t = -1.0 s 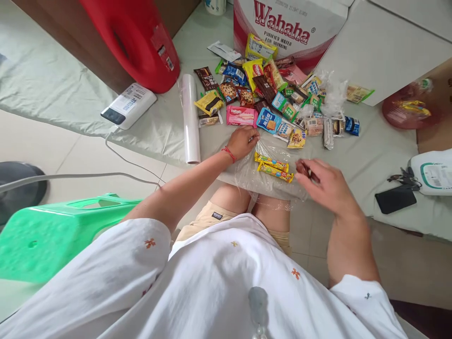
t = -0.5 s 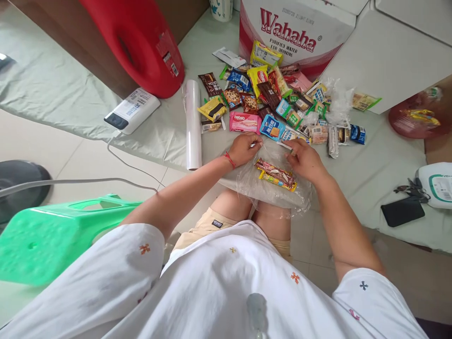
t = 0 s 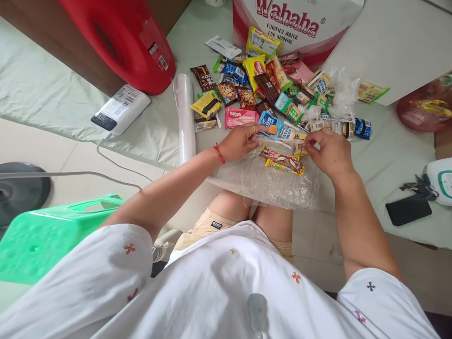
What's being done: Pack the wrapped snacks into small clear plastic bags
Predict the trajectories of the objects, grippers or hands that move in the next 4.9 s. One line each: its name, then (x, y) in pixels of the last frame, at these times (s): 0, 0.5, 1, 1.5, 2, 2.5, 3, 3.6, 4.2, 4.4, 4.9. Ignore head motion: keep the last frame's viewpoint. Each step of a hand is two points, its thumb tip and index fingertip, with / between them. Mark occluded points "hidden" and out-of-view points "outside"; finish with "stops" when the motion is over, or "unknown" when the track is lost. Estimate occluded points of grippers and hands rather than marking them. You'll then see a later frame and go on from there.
clear plastic wrap sheet: (277, 177) (282, 184) (284, 184) (284, 182) (281, 171) (274, 167) (283, 168) (285, 169) (284, 168) (285, 169) (285, 172)
brown and red snack bar: (282, 159) (282, 159) (281, 167) (280, 167) (280, 169) (272, 167) (279, 168) (279, 170) (278, 170) (279, 171) (280, 174)
pair of yellow snack bars: (282, 166) (282, 166) (280, 172) (280, 172) (279, 172) (273, 170) (279, 173) (278, 174) (275, 173) (276, 173) (278, 175)
left hand: (261, 143)/(266, 136) (256, 183)/(259, 178) (254, 180)/(261, 180) (257, 178)/(267, 171) (260, 174)/(268, 174) (262, 164)/(256, 168) (250, 162)/(257, 150) (253, 165)/(261, 155) (248, 161)/(247, 161) (247, 157)/(243, 153) (251, 170)/(248, 173)
right hand: (306, 145)/(304, 144) (311, 186)/(305, 180) (294, 202)/(287, 201) (289, 206)/(279, 204) (292, 150)/(285, 148) (285, 152)/(281, 153) (311, 157)/(308, 154) (324, 163)/(324, 163) (270, 176)/(264, 166) (270, 177)/(263, 167) (274, 179)/(268, 169)

